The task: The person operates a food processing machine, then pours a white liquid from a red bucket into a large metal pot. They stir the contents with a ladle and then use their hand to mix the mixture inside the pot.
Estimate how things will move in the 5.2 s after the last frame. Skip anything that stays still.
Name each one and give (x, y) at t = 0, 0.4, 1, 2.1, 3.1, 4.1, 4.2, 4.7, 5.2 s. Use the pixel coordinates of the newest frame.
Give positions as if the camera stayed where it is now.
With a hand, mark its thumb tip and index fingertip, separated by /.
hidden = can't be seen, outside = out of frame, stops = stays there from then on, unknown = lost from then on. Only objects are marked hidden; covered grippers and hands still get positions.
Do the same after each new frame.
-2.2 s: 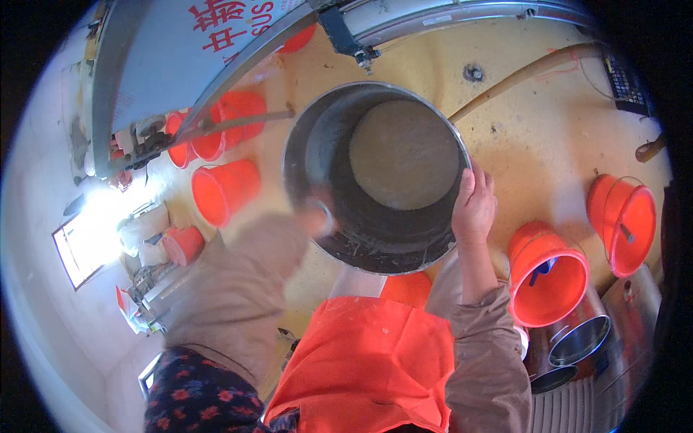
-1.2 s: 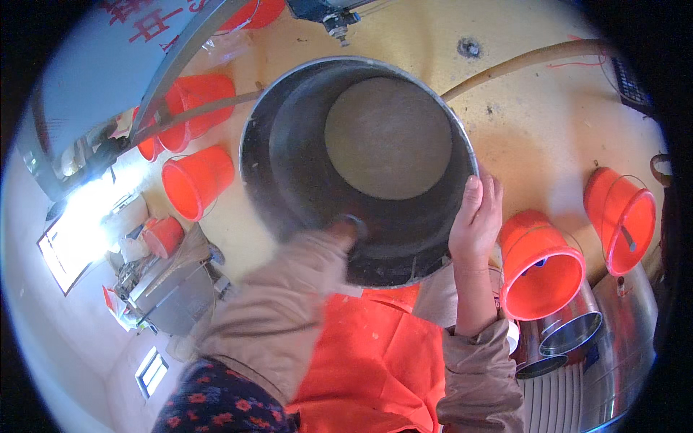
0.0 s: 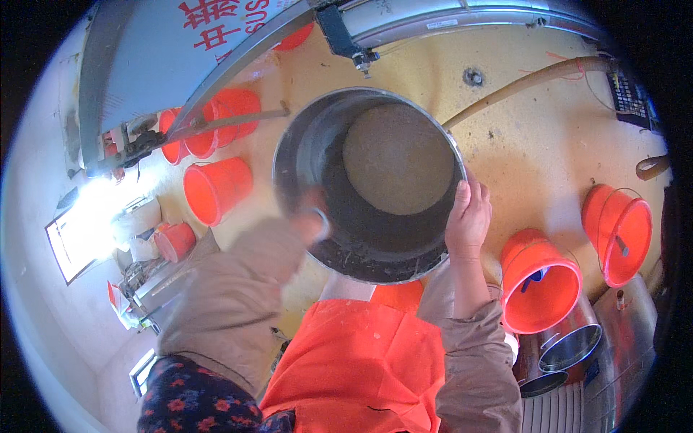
left hand: (347, 218)/(337, 200) (355, 216)/(347, 208) (457, 221)/(457, 208) (372, 90)/(372, 81) (371, 107)/(377, 104) (441, 226)/(446, 220) (408, 208)/(409, 204) (387, 205)/(388, 202) (295, 165)/(302, 137)
right hand: (464, 183)/(465, 168) (463, 182)/(466, 168) (467, 185)/(467, 170) (470, 185)/(470, 172) (473, 186)/(473, 177) (473, 187)/(475, 179) (473, 188)/(475, 179) (470, 186)/(472, 177) (463, 184)/(464, 168)

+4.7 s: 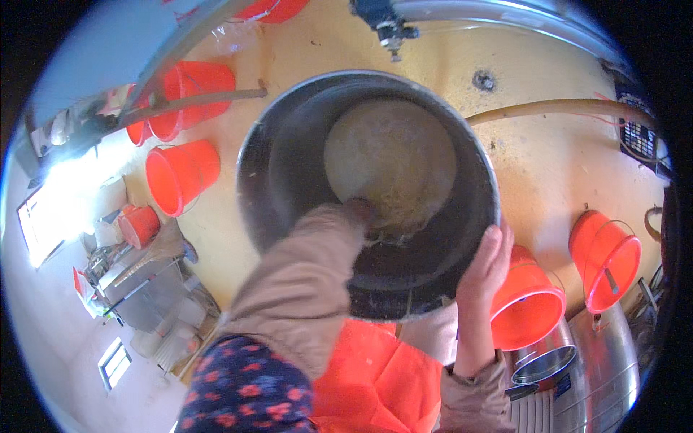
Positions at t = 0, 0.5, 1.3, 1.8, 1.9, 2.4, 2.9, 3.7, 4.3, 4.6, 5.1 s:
large metal pot: (369, 195) (368, 211) (368, 213) (362, 210) (360, 209) (363, 204) (365, 201) (367, 198) (363, 204) (362, 208) (367, 205)
left hand: (370, 211)/(371, 207) (267, 166)/(279, 129) (370, 276)/(360, 253) (304, 83)/(329, 56) (353, 85)/(392, 60) (354, 191)/(351, 175) (433, 231)/(433, 235) (467, 165)/(478, 171) (433, 266)/(432, 263) (299, 187)/(304, 172) (386, 234)/(381, 219)
right hand: (496, 228)/(492, 209) (487, 223)/(486, 199) (485, 223)/(484, 199) (490, 224)/(481, 196) (490, 224)/(482, 197) (496, 225)/(483, 204) (497, 227)/(484, 208) (498, 222)/(485, 205) (495, 223)/(480, 201) stops

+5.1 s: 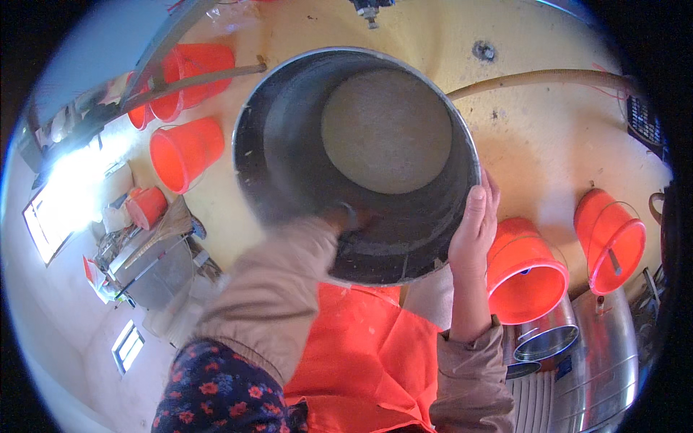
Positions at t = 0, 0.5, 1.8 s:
large metal pot: (357, 167) (363, 159) (349, 178)
left hand: (385, 199)/(381, 185) (368, 172)/(365, 162) (278, 168)/(288, 135)

